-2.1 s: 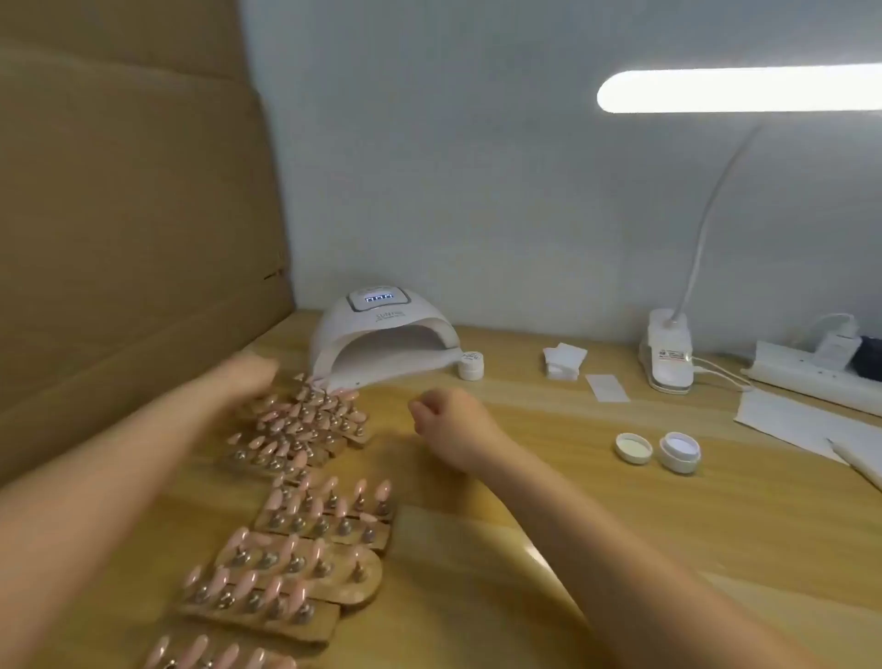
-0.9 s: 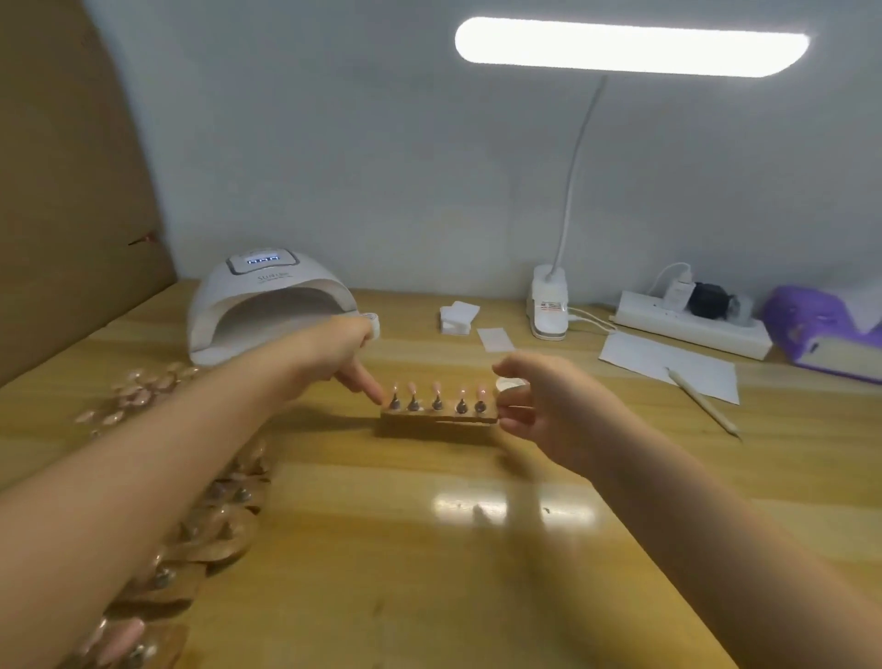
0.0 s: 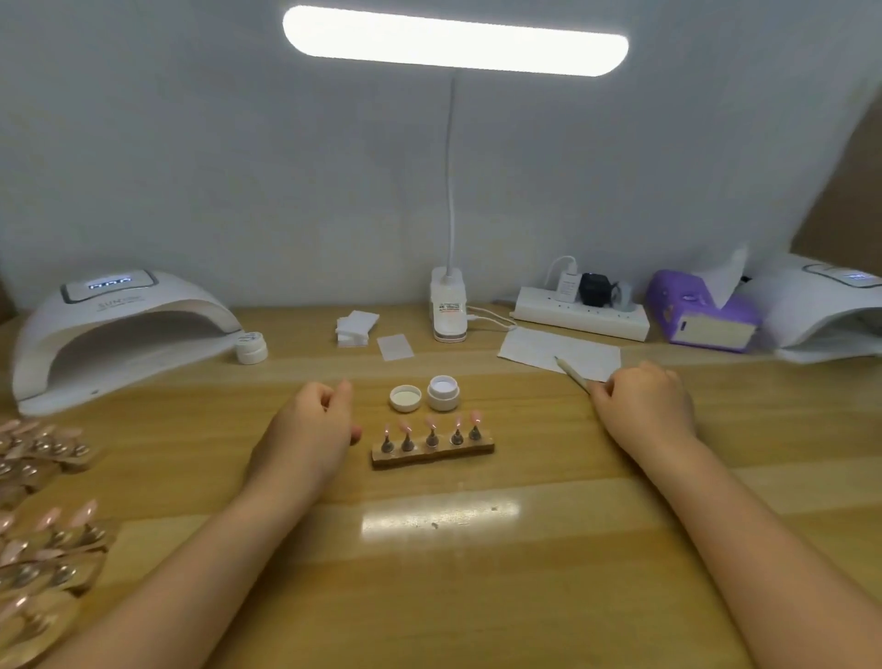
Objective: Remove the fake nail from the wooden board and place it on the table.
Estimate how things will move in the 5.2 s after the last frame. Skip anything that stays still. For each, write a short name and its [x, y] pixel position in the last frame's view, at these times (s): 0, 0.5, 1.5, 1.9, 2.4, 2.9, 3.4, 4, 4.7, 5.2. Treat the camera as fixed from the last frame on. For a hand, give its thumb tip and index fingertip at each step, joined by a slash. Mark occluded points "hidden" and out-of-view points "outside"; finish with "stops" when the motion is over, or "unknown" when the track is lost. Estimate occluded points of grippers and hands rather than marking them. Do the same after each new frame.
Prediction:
dotting pen: [580, 381] [566, 345] [319, 377] [326, 368] [355, 286] [336, 266] [331, 263] [322, 256] [317, 254] [346, 270]
open white gel jar: [442, 393] [442, 393] [442, 393] [444, 388] [422, 333] [404, 332] [403, 335] [405, 331] [406, 325] [411, 322]
left hand: [341, 375]/[349, 404] [360, 375]/[368, 358] [325, 362]/[347, 355] [335, 354]/[351, 345] [376, 270]/[376, 278] [362, 258]/[360, 266] [356, 255]/[351, 262] [345, 242]/[344, 255] [340, 239]/[348, 254] [374, 270]/[383, 274]
right hand: [595, 376]/[611, 396] [570, 353]/[577, 374] [445, 405]/[458, 348] [437, 403]/[451, 335] [411, 355]/[434, 255] [388, 361]/[414, 243] [388, 364]/[411, 245] [390, 361]/[412, 245] [384, 347]/[419, 239] [388, 345]/[423, 238]

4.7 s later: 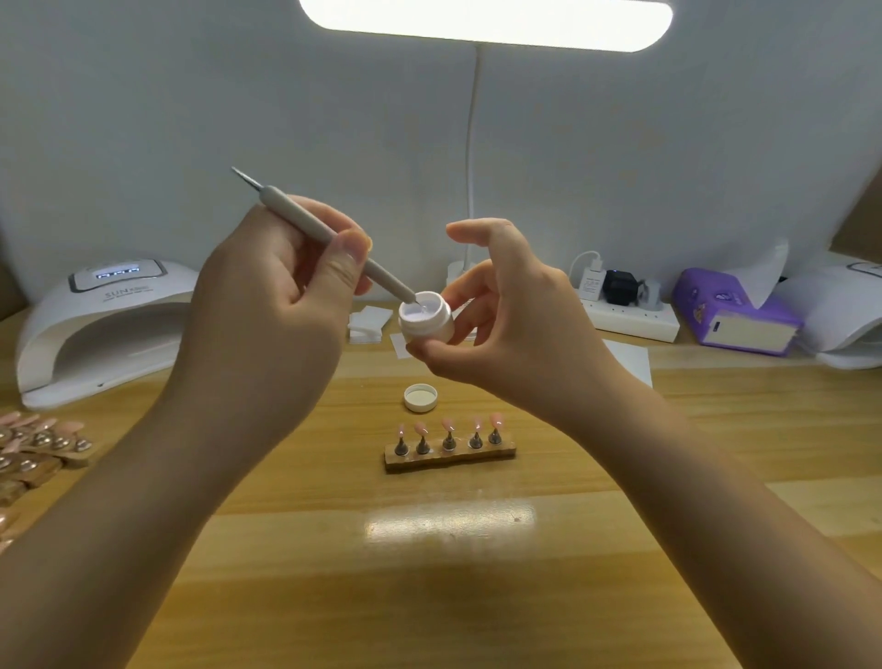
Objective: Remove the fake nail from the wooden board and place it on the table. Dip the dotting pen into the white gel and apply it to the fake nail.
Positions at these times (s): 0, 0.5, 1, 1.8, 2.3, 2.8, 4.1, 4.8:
wooden nail display board: [449, 455] [449, 455] [449, 455] [449, 455] [449, 455] [449, 455] [444, 439] [441, 435]
dotting pen: [331, 239] [362, 257] [301, 226] [320, 246] [328, 248] [333, 253] [360, 287] [350, 290]
open white gel jar: [426, 317] [431, 314] [433, 312] [435, 307] [479, 365] [479, 384] [491, 385] [491, 385]
pink fake nail on metal stand: [496, 429] [496, 429] [496, 429] [496, 429] [496, 429] [496, 429] [490, 414] [482, 411]
pink fake nail on metal stand: [475, 436] [475, 436] [475, 436] [475, 436] [475, 436] [475, 436] [470, 421] [465, 419]
left hand: [356, 219]/[364, 236] [393, 254]/[403, 259] [311, 183]/[321, 213] [294, 240]/[313, 233] [301, 246]/[320, 236] [313, 244]/[328, 243] [347, 281]/[367, 277] [351, 278]/[385, 277]
right hand: [401, 341]/[441, 225] [405, 339]/[445, 223] [407, 336]/[449, 224] [412, 331]/[459, 220] [462, 379]/[493, 312] [466, 395]/[500, 332] [477, 433]/[477, 417] [472, 408]/[477, 418]

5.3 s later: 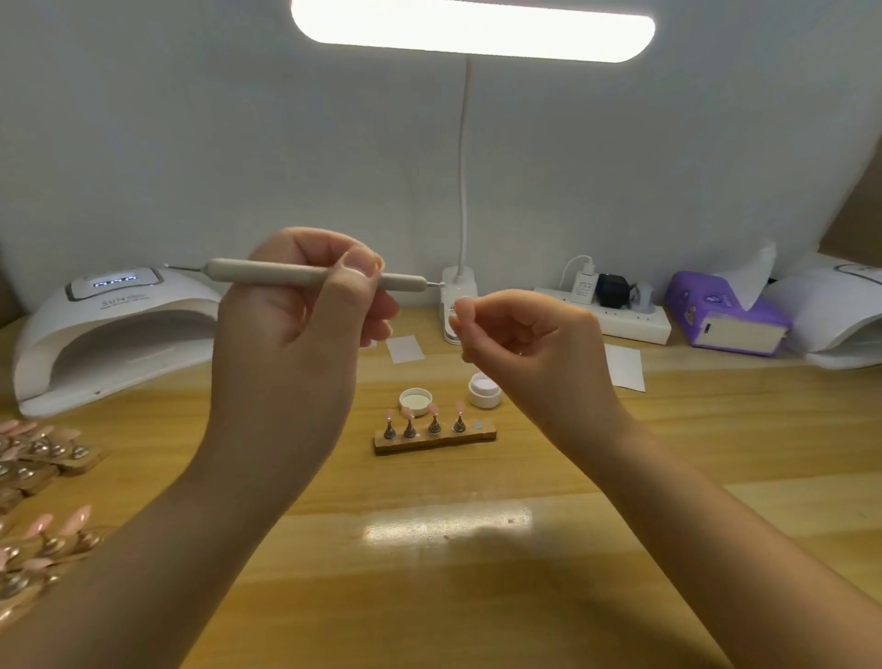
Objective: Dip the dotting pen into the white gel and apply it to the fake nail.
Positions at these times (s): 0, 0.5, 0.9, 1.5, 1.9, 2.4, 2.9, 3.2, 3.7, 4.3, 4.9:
dotting pen: [309, 276] [344, 385] [349, 404] [371, 430] [372, 430] [374, 433] [374, 434] [374, 433] [375, 433] [377, 431] [367, 429]
pink fake nail on metal stand: [464, 314] [454, 385] [465, 404] [453, 421] stops
left hand: [363, 249]/[387, 263] [401, 359]/[398, 371] [403, 379]/[395, 393] [420, 403]/[426, 411] [423, 403]/[426, 415] [425, 403]/[428, 410] [425, 409]/[425, 411] [422, 408]/[425, 412] [421, 410]/[426, 414] [425, 411]/[428, 414] [417, 399]/[417, 401]
right hand: [457, 317]/[451, 317] [450, 392]/[447, 391] [460, 413]/[458, 411] [448, 425]/[445, 422] stops

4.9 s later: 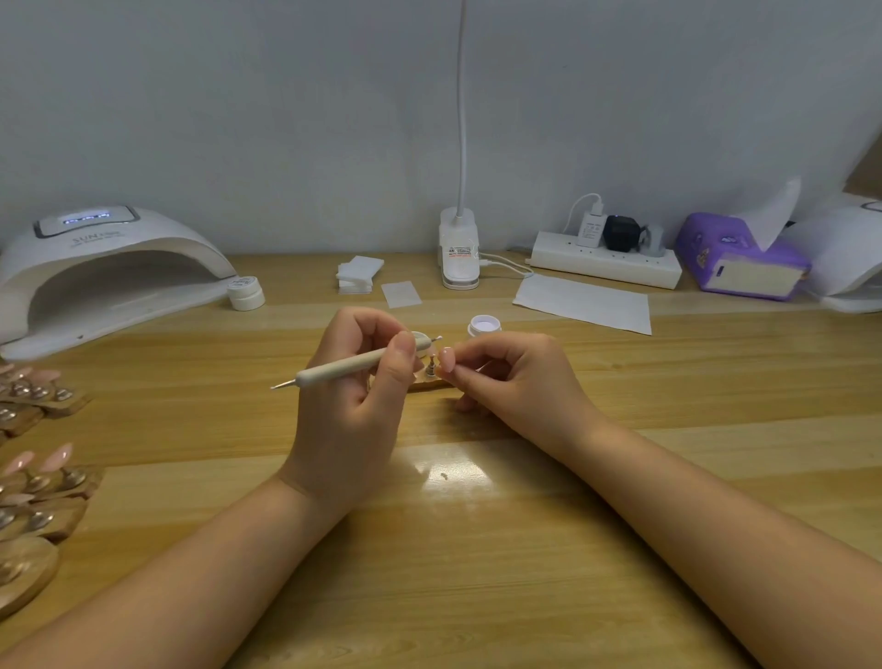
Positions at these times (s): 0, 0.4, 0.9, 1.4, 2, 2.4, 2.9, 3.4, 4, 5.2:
pink fake nail on metal stand: [446, 360] [451, 359] [451, 360] [451, 361] [451, 356] [450, 355] [451, 356] [464, 342] [477, 324] [474, 352]
left hand: [410, 331]/[411, 334] [413, 328]/[416, 347] [415, 333]/[421, 351] [420, 334]/[426, 349] [412, 328]/[419, 344] [419, 333]/[425, 349] [420, 336]/[429, 350] [392, 329]/[395, 311] [397, 331]/[401, 316] [411, 338]/[415, 329]
right hand: [442, 369]/[437, 363] [445, 363]/[440, 359] [446, 367]/[441, 355] [448, 366]/[440, 356] [448, 363]/[443, 355] [447, 363]/[442, 352] [448, 365]/[440, 355] [456, 348]/[449, 343] [469, 326]/[471, 328] [495, 344]/[511, 294]

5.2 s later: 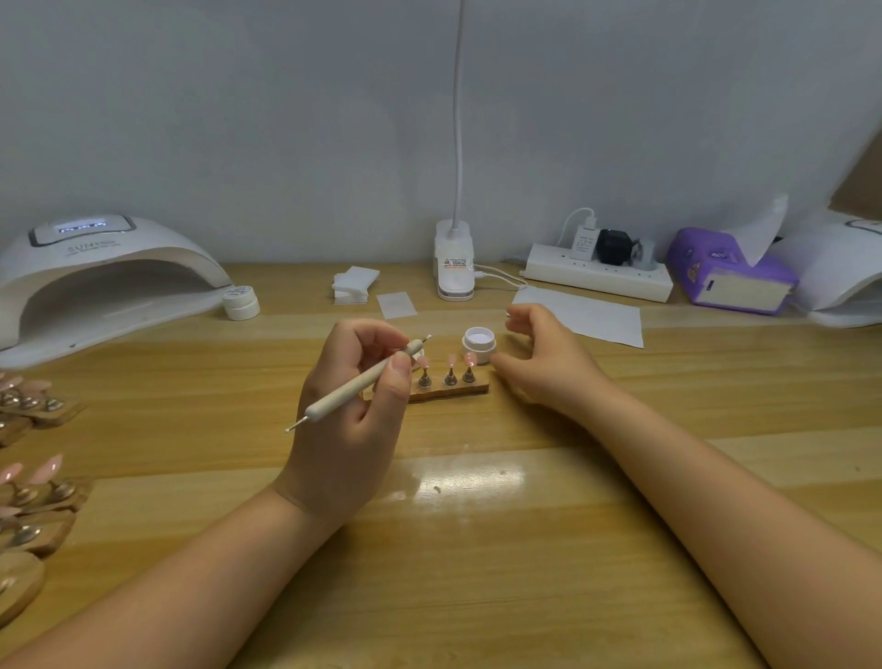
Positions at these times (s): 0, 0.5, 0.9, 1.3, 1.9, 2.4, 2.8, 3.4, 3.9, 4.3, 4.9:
dotting pen: [361, 382] [364, 381] [358, 375] [367, 344] [371, 332] [372, 333] [369, 332] [331, 298] [349, 280] [356, 287] [353, 293]
open white gel jar: [478, 345] [473, 346] [500, 325] [461, 329] [440, 340] [441, 342] [443, 342] [443, 335] [439, 335] [440, 334] [447, 330]
left hand: [406, 352]/[410, 342] [409, 353]/[413, 343] [405, 348]/[409, 337] [422, 325]/[426, 320] [416, 315]/[423, 325] [419, 317]/[426, 326] [418, 317]/[424, 325] [369, 271]/[392, 307] [405, 274]/[408, 291] [405, 285]/[412, 294] [408, 292]/[424, 291]
right hand: [489, 355]/[505, 306] [463, 355]/[497, 301] [490, 329]/[524, 282] [458, 357]/[485, 281] [434, 365]/[471, 287] [434, 367]/[465, 292] [437, 365]/[468, 291] [435, 361]/[474, 284] [425, 363]/[468, 285] [428, 362]/[471, 289] [434, 355]/[479, 287]

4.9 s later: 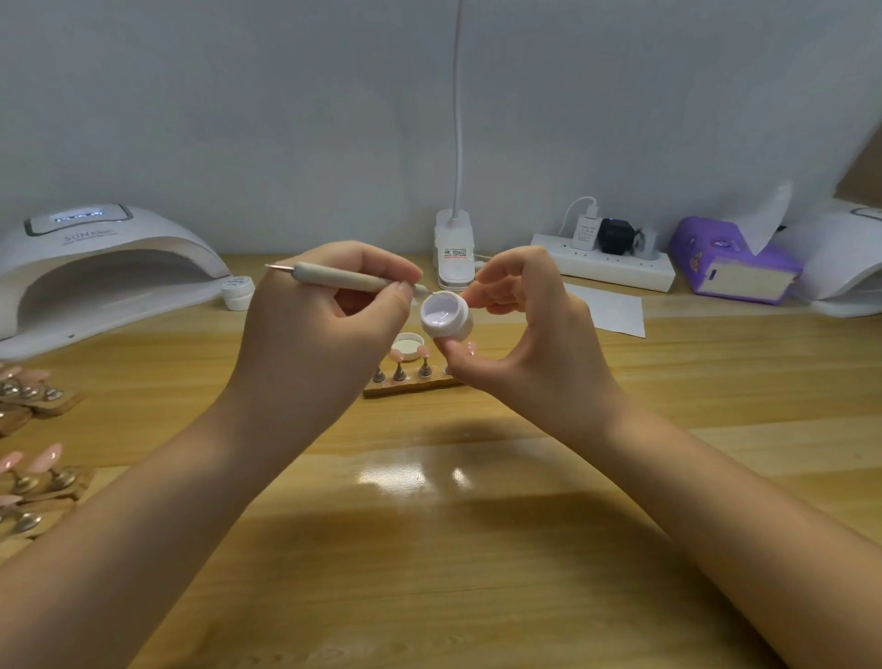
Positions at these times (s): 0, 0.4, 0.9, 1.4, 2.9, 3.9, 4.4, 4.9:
wooden nail display board: [425, 381] [425, 381] [425, 381] [425, 381] [425, 381] [443, 375] stops
dotting pen: [351, 280] [321, 256] [320, 246] [346, 269] [312, 290] [345, 332] [345, 331] [358, 332]
open white gel jar: [446, 316] [456, 306] [454, 306] [443, 313] [508, 332] [508, 332] [508, 332] hidden
pink fake nail on metal stand: [470, 349] [470, 349] [470, 349] [470, 349] [470, 349] [486, 339] hidden hidden
pink fake nail on metal stand: [449, 368] [449, 368] [449, 368] [449, 368] [449, 368] [471, 351] [465, 347] [460, 342]
left hand: [407, 279]/[424, 278] [384, 246]/[398, 249] [365, 225]/[384, 262] [385, 252]/[398, 286] [347, 279]/[351, 277] [386, 319]/[385, 315] [380, 320]/[379, 317] [387, 320]/[391, 321]
right hand: [433, 344]/[479, 274] [442, 331]/[494, 272] [438, 332]/[492, 272] [429, 343]/[481, 276] [512, 329]/[524, 304] [461, 345]/[473, 345] [465, 344]/[460, 345] [459, 350]/[458, 348]

